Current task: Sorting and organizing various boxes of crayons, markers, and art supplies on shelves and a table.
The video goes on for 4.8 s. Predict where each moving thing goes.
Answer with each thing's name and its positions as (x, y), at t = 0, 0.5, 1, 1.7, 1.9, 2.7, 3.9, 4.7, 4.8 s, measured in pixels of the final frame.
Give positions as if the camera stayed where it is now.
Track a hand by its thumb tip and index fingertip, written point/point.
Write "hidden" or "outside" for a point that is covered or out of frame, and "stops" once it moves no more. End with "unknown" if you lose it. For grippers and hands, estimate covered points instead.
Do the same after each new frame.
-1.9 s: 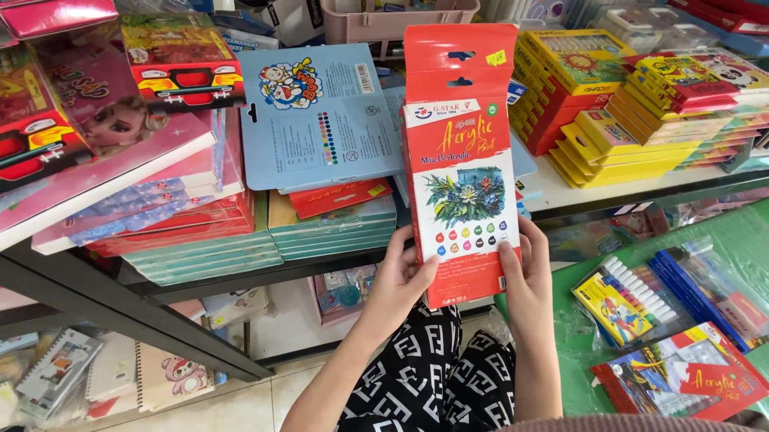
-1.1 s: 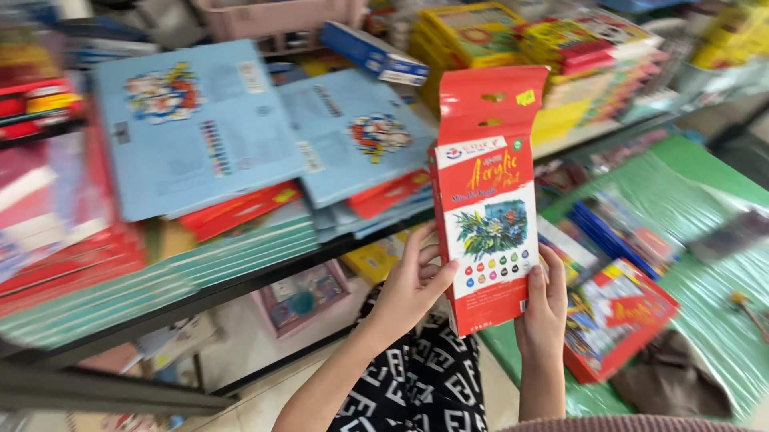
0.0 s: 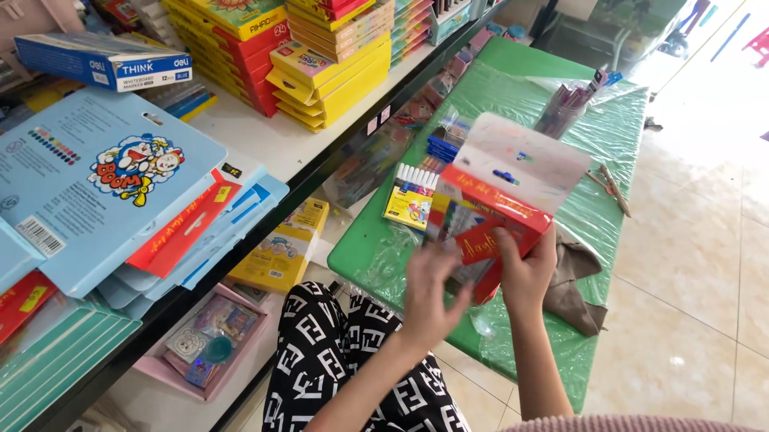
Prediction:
red acrylic paint box: (483, 234) (454, 245) (455, 246) (451, 246) (449, 245) (449, 248) (450, 246) (474, 229) (487, 226)
left hand: (473, 284)/(461, 254) (443, 223)/(422, 192) (435, 201)/(419, 182) (440, 175)/(434, 171) (438, 177)/(432, 174) (434, 189)/(439, 168) (441, 204)/(436, 177) (456, 209)/(432, 180) (476, 197)/(449, 166)
right hand: (501, 230)/(518, 215) (483, 224)/(507, 211) (518, 178)/(528, 155) (500, 191)/(493, 192) (486, 198)/(488, 186) (479, 199)/(469, 176) (473, 226)/(492, 201) (490, 233)/(512, 214) (511, 224)/(532, 206)

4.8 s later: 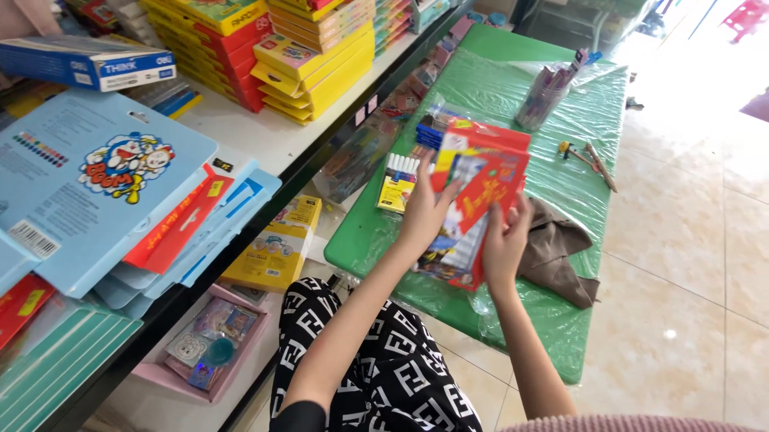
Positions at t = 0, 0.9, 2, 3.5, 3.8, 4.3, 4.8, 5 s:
red acrylic paint box: (180, 222) (180, 222) (180, 222) (265, 213) (302, 162) (290, 167) (295, 177) (329, 176)
left hand: (458, 183)/(430, 154) (462, 189)/(470, 175) (181, 255)/(140, 219) (109, 276)/(93, 234) (135, 262)/(107, 229) (241, 230)/(238, 206) (277, 241)/(277, 227) (309, 244)/(309, 239)
right hand: (494, 207)/(514, 187) (506, 207)/(522, 192) (233, 226)/(226, 187) (377, 212)/(386, 196) (435, 142)/(404, 139) (433, 146)/(400, 122) (342, 195)/(344, 181) (375, 197)/(376, 184)

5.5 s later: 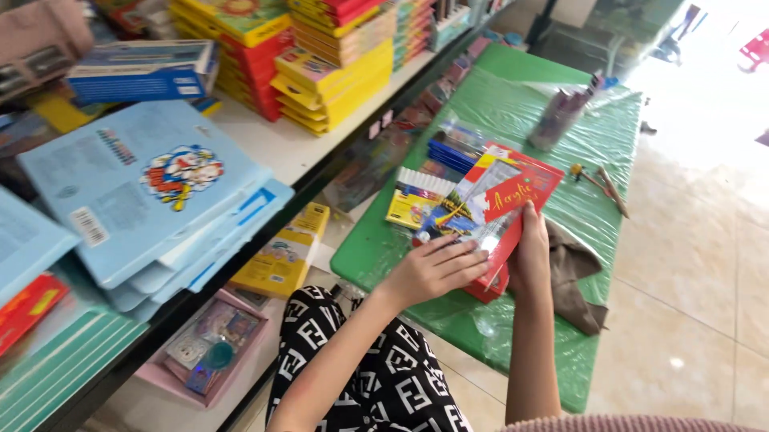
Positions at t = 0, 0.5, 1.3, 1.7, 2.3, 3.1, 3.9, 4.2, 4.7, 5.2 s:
red acrylic paint box: (29, 310) (29, 310) (29, 310) (29, 310) (29, 310) outside outside (82, 173) (428, 168) (508, 206)
light blue cartoon crayon box: (26, 240) (26, 240) (26, 240) outside (200, 143) (128, 183) stops
left hand: (464, 274)/(486, 262) (484, 286)/(504, 268) (46, 310)/(4, 282) outside (88, 275)/(1, 234) outside (56, 340)/outside (184, 300)/(110, 322) (420, 263)/(397, 247) (472, 249)/(466, 230)
right hand: (530, 206)/(518, 200) (517, 214)/(547, 191) (128, 252)/(82, 226) (53, 256)/outside (202, 181)/(147, 155) outside (77, 296)/(76, 267) (221, 263)/(243, 247) (456, 253)/(478, 254) (491, 269)/(511, 258)

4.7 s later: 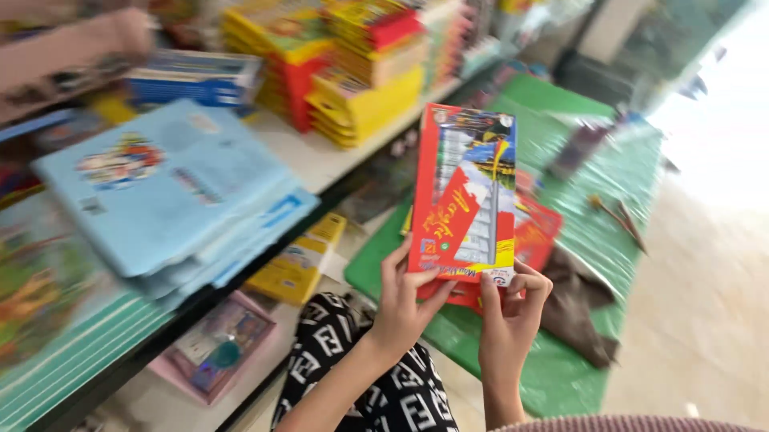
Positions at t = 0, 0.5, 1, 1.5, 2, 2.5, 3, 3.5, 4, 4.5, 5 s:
red acrylic paint box: (466, 194) (533, 241) (521, 237) (523, 244) stops
light blue cartoon crayon box: (166, 182) (166, 182) (166, 182) (166, 182) (236, 160) (243, 170) (242, 172) (246, 174) (296, 185) (302, 180) (304, 178)
stack of light blue crayon boxes: (178, 204) (178, 204) (178, 204) (178, 204) (243, 174) (250, 183) (250, 185) (252, 187) (296, 199) (301, 196) (305, 194)
left hand: (450, 285)/(431, 268) (498, 276)/(493, 257) (472, 287)/(468, 269) (208, 282)/(173, 269) (175, 247)/(99, 227) (265, 270)/(234, 259) (275, 293)/(237, 299) (278, 302)/(253, 300) (248, 305)/(248, 262) (220, 285)/(255, 264) (180, 278)/(258, 252)
right hand: (487, 279)/(509, 282) (515, 298)/(536, 289) (499, 294)/(531, 273) (365, 171)/(353, 157) (273, 131)/(265, 143) (303, 154)/(297, 139) (290, 230)/(296, 164) (280, 229)/(269, 185) (339, 229)/(342, 177) (392, 139)/(355, 128) (322, 156)/(314, 162)

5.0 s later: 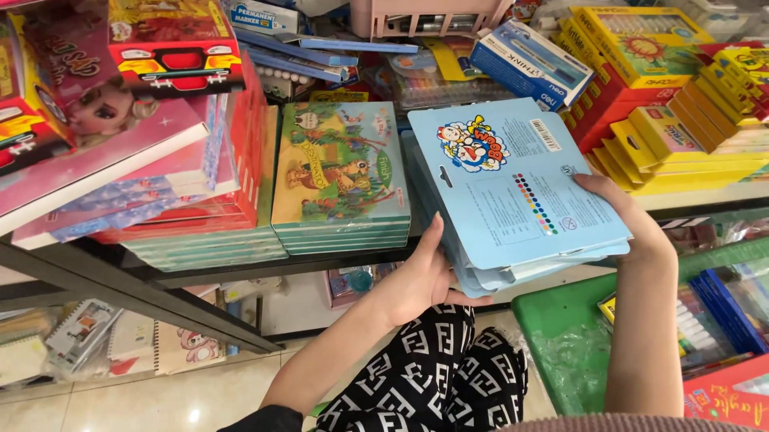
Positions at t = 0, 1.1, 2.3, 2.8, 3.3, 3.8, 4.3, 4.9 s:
light blue cartoon crayon box: (517, 180) (573, 265) (576, 312) (559, 314) (554, 310) (544, 318) (508, 346) (576, 412)
stack of light blue crayon boxes: (512, 196) (568, 260) (606, 304) (591, 304) (584, 302) (574, 316) (544, 341) (633, 407)
left hand: (434, 217)/(482, 229) (492, 327)/(483, 257) (516, 292)/(537, 274) (512, 290)/(530, 272) (506, 289)/(520, 275) (504, 300)/(532, 257) (526, 256)/(528, 252) (580, 302)/(612, 274)
right hand: (584, 177)/(563, 177) (629, 290)/(602, 272) (567, 345)/(672, 357) (557, 343)/(668, 369) (553, 351)/(614, 347) (550, 366)/(606, 364) (527, 415)/(543, 404) outside

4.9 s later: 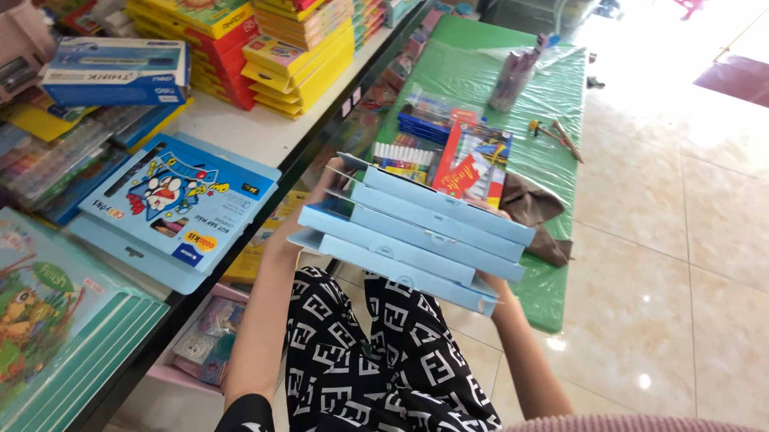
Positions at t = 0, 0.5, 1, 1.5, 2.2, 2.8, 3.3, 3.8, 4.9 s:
light blue cartoon crayon box: (396, 269) (495, 182) (486, 151) (487, 146) (491, 145) (493, 149) (496, 152) (496, 152) (488, 144)
stack of light blue crayon boxes: (415, 233) (489, 205) (481, 169) (480, 163) (485, 161) (487, 163) (492, 167) (492, 167) (485, 165)
brown cloth: (536, 216) (536, 216) (536, 216) (536, 216) (528, 224) (522, 226) (580, 214) (425, 226) (367, 214)
left hand: (335, 202)/(339, 166) (432, 216)/(436, 156) (433, 160)/(439, 126) (401, 177)/(403, 163) (486, 242)/(496, 219) (499, 237)/(528, 239) (511, 250)/(533, 237) (418, 249)/(404, 213) (421, 143)/(425, 143)
right hand: (468, 256)/(467, 247) (514, 217)/(543, 191) (518, 193)/(534, 172) (505, 219)/(536, 192) (546, 216)/(549, 207) (544, 190)/(539, 188) (615, 181)/(613, 185) (433, 205)/(435, 177) (541, 173)/(564, 164)

